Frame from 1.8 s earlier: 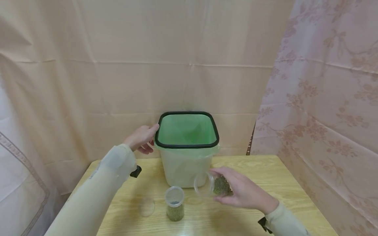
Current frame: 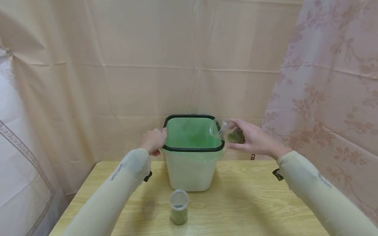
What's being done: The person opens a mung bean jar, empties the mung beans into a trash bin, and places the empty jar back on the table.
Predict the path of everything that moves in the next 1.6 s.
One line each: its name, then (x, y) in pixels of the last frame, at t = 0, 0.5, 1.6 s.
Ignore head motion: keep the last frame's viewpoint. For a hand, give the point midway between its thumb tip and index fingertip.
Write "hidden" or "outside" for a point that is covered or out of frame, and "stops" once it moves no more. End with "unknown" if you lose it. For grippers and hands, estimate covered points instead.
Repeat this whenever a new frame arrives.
clear open mung bean jar: (228, 132) (224, 128) (221, 125)
right hand: (227, 134) (225, 129) (222, 125)

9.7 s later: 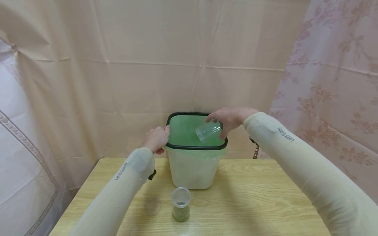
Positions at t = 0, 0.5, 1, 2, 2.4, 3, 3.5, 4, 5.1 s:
clear open mung bean jar: (209, 130) (208, 131) (212, 132) (212, 132) (212, 131) (213, 131) (218, 131) (220, 128) (227, 127)
right hand: (213, 130) (212, 131) (216, 132) (216, 131) (216, 131) (217, 131) (221, 131) (224, 129) (229, 129)

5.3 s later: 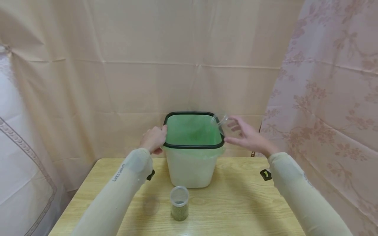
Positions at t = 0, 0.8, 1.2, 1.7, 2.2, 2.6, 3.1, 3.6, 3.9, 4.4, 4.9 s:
clear open mung bean jar: (225, 127) (234, 133) (236, 139) (238, 148) (239, 158) (238, 164) (238, 166) (239, 168) (239, 170) (239, 172) (239, 174)
right hand: (227, 128) (231, 136) (232, 140) (236, 148) (236, 158) (235, 162) (236, 164) (238, 167) (237, 169) (237, 171) (237, 172)

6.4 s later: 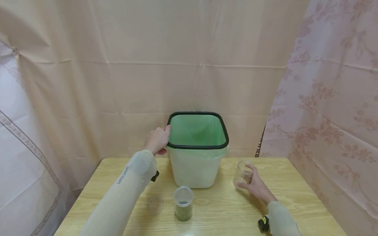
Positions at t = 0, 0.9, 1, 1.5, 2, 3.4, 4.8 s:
right hand: (242, 173) (245, 168) (245, 168) (245, 165) (244, 164) (224, 175) (215, 181)

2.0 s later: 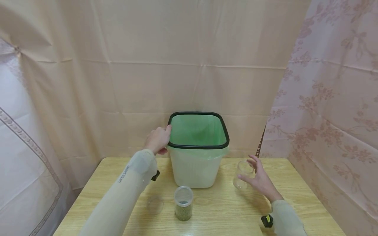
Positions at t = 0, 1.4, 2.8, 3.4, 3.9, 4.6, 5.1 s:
left hand: (171, 132) (171, 132) (170, 137) (174, 155) (184, 179) (191, 197) (194, 205)
right hand: (244, 164) (225, 174) (215, 181) (210, 186) (207, 191) (189, 205) (185, 205)

